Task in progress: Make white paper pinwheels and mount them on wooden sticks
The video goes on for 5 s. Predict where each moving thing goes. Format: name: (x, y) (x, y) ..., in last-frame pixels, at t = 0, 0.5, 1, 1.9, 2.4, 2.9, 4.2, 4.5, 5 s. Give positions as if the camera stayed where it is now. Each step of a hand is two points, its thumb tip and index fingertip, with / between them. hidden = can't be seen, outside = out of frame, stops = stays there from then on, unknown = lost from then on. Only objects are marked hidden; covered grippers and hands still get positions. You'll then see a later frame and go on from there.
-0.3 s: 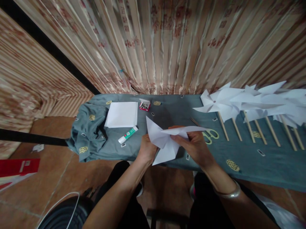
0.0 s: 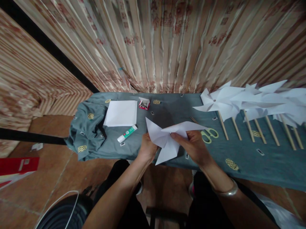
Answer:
white paper pinwheel: (168, 137) (169, 134) (166, 135) (165, 135) (165, 134) (164, 135) (166, 148) (165, 148) (163, 147)
right hand: (171, 133)/(170, 138) (171, 133)/(169, 135) (169, 133)/(166, 132) (168, 135)/(165, 133) (168, 134)/(167, 132) (167, 135)/(166, 134) (172, 144)/(167, 136) stops

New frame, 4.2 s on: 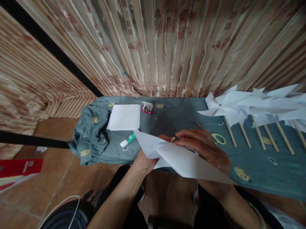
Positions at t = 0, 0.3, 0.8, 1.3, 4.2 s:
white paper pinwheel: (172, 156) (171, 156) (169, 155) (167, 148) (169, 141)
right hand: (178, 153)/(173, 143) (177, 153)/(171, 144) (177, 154)/(173, 144) (176, 147)/(174, 145) (171, 140)/(170, 140)

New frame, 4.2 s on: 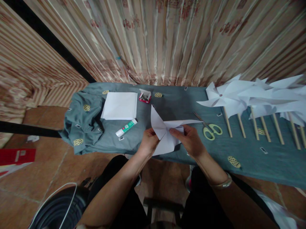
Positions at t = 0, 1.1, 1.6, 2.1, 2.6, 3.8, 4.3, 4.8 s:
white paper pinwheel: (167, 130) (171, 132) (170, 130) (171, 129) (177, 130) (170, 139) stops
left hand: (173, 133)/(167, 131) (174, 137)/(174, 140) (171, 136)/(173, 141) (175, 139)/(174, 140) (177, 147)/(175, 148) (170, 158)/(175, 160) (170, 162)/(174, 163) (171, 161)/(173, 164)
right hand: (169, 130)/(168, 129) (172, 131)/(172, 130) (171, 130)/(171, 130) (171, 128)/(171, 128) (177, 129)/(177, 130) (177, 134)/(173, 133) (176, 128)/(175, 112) (172, 139)/(167, 127)

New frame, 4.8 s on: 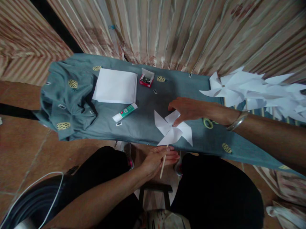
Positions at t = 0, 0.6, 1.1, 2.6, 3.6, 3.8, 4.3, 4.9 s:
white paper pinwheel: (173, 127) (172, 127) (172, 127) (171, 127) (171, 127) (172, 126) (172, 91) (191, 78)
wooden stick: (165, 158) (165, 158) (165, 158) (162, 166) (161, 167) (162, 163) (164, 132) (178, 114)
left hand: (172, 147)/(174, 150) (170, 147)/(174, 150) (174, 145)/(174, 151) (173, 145)/(173, 151) (173, 146)/(173, 151) (174, 147)/(175, 150) (174, 121)/(173, 120) (190, 115)/(183, 114)
right hand: (174, 126)/(168, 114) (173, 126)/(170, 115) (173, 126)/(170, 117) (173, 125)/(170, 117) (172, 127)/(170, 117) (174, 125)/(170, 115) (200, 119)/(195, 120) (173, 124)/(170, 128)

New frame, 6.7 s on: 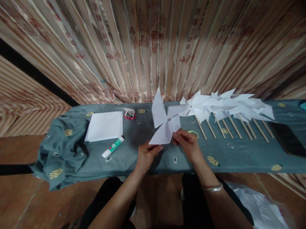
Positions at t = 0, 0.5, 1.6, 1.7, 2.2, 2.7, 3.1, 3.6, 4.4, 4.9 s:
wooden stick: (158, 149) (157, 145) (163, 146) (165, 140) (160, 144) (162, 145) (161, 141) (161, 150) (160, 141) (159, 144)
right hand: (172, 134)/(173, 139) (184, 137)/(179, 141) (178, 134)/(179, 123) (176, 136)/(175, 124) (186, 133)/(184, 134) (187, 134)/(190, 127) (170, 143)/(171, 135) (196, 127)/(199, 120) (172, 142)/(172, 137) (193, 135)/(192, 136)

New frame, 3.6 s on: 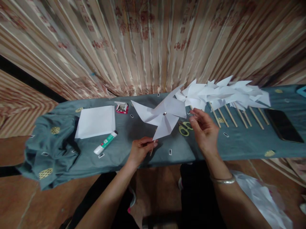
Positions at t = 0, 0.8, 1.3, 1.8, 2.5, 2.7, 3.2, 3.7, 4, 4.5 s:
white paper pinwheel: (164, 114) (158, 111) (158, 112) (162, 114) (160, 116) (157, 111) (147, 104) (177, 88) (177, 93) (178, 94)
wooden stick: (154, 144) (153, 134) (152, 138) (155, 139) (153, 148) (151, 146) (153, 133) (184, 113) (186, 112) (186, 113)
left hand: (160, 144)/(157, 142) (156, 141)/(154, 139) (157, 142)/(155, 139) (159, 144)/(157, 141) (157, 144)/(157, 145) (158, 142)/(155, 143) (160, 138)/(157, 135) (161, 141)/(159, 134) (166, 147)/(170, 142) (184, 140)/(187, 136)
right hand: (189, 118)/(192, 110) (164, 134)/(165, 129) (185, 126)/(184, 127) (176, 129)/(179, 122) (156, 144)/(158, 134) (156, 146)/(156, 139) (155, 148)/(152, 148) (186, 123)/(184, 125) (189, 121)/(187, 123) (190, 122)/(188, 123)

